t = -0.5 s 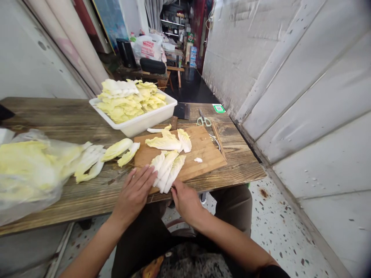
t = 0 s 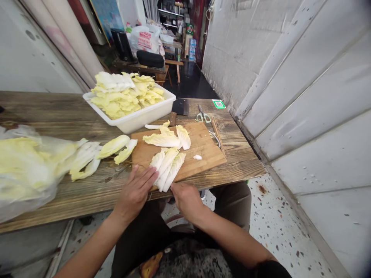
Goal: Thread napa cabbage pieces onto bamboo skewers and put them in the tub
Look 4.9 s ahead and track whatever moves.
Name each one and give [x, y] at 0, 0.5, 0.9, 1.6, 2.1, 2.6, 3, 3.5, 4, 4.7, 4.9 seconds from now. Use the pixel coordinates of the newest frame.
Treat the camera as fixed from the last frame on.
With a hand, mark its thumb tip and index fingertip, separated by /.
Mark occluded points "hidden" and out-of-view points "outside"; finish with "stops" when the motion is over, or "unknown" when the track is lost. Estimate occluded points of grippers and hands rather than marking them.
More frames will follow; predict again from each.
skewer of napa cabbage leaves: [167, 168] [168, 168] [166, 171] [163, 164] [163, 164] stops
left hand: [147, 184]/[160, 172] [147, 183]/[160, 174] [146, 179]/[145, 168] [146, 170]/[150, 163] [147, 166]/[151, 162] [145, 177]/[151, 173] [146, 174]/[153, 168] [147, 181]/[152, 181] [149, 180]/[153, 178] [150, 176]/[152, 178] [149, 178]/[154, 174]
right hand: [173, 190]/[171, 192] [174, 192]/[168, 193] [163, 192]/[165, 202] [149, 185]/[148, 192] [150, 185]/[148, 191] [150, 183]/[148, 189] [149, 183]/[148, 191] [151, 184]/[149, 190] [151, 185]/[151, 192] [153, 182]/[152, 191] [152, 181]/[150, 188]

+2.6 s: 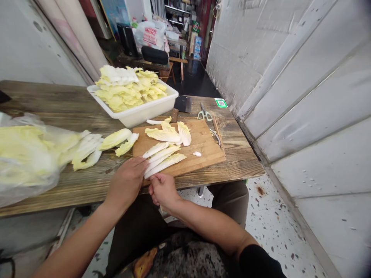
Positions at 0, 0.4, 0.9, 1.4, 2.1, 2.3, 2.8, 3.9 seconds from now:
skewer of napa cabbage leaves: [162, 158] [162, 158] [162, 157] [163, 157] [164, 156] [163, 156] [161, 156] [149, 185]
left hand: [144, 170]/[150, 167] [146, 168]/[153, 163] [147, 174]/[151, 175] [149, 174]/[152, 173] [149, 170]/[151, 172] [148, 171]/[153, 168] [146, 179]/[154, 171] [122, 167]/[153, 166]
right hand: [149, 177]/[147, 182] [149, 176]/[147, 184] [150, 178]/[148, 183] [150, 179]/[150, 185] [152, 176]/[151, 184] [151, 175]/[149, 182] [150, 180]/[150, 189] [190, 178]/[189, 186]

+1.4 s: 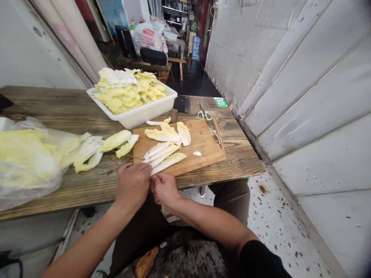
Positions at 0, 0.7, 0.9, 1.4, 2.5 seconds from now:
skewer of napa cabbage leaves: [163, 157] [164, 156] [163, 156] [162, 156] [149, 185]
left hand: [149, 174]/[153, 173] [150, 170]/[152, 172] [149, 172]/[154, 169] [147, 179]/[155, 171] [122, 167]/[153, 166]
right hand: [151, 179]/[151, 185] [153, 176]/[151, 184] [152, 175]/[150, 182] [151, 180]/[151, 189] [189, 177]/[189, 186]

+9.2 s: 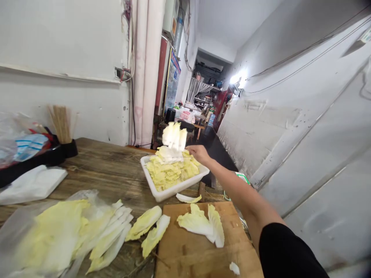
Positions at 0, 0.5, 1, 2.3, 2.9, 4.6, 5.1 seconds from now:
skewer of napa cabbage leaves: [174, 137] [171, 153] stops
bamboo skewer: hidden hidden hidden [263, 261] outside hidden outside
broad napa cabbage leaf: [195, 223] [195, 223] [195, 223] [195, 223] [195, 223] [203, 229] outside
right hand: [185, 148]/[185, 146] [184, 160]/[184, 156] [250, 229]/[247, 221] [269, 274]/outside outside unknown

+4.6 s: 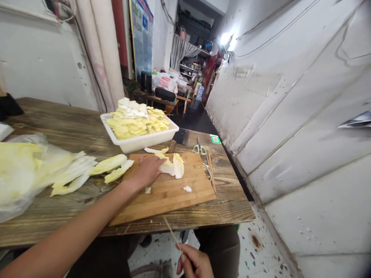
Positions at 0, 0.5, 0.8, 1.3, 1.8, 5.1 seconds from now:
bamboo skewer: hidden [183, 233] [177, 244] [180, 261] [180, 264] outside
broad napa cabbage leaf: [165, 168] [145, 243] [147, 253] [153, 256] [157, 255] outside
left hand: [162, 165]/[166, 161] [158, 227]/[156, 213] [154, 235]/[150, 233] [150, 252]/[152, 246] [145, 258]/[153, 248] unknown

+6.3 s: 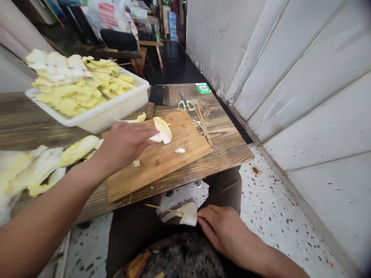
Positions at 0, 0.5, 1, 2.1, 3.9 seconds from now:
bamboo skewer: [171, 211] [174, 202] [163, 233] [168, 235] [169, 246]
broad napa cabbage leaf: [188, 214] [193, 211] [181, 230] [189, 234] [188, 242]
narrow napa cabbage leaf: [155, 137] [156, 143] [138, 209] [146, 214] [150, 229]
left hand: [152, 136]/[156, 133] [148, 137]/[150, 143] [111, 232]/[119, 214] [121, 237]/[134, 213] [118, 264]/[143, 239]
right hand: [200, 218]/[200, 226] [209, 217]/[196, 206] [204, 238]/[185, 222] [208, 244]/[190, 227] [200, 255]/[189, 236]

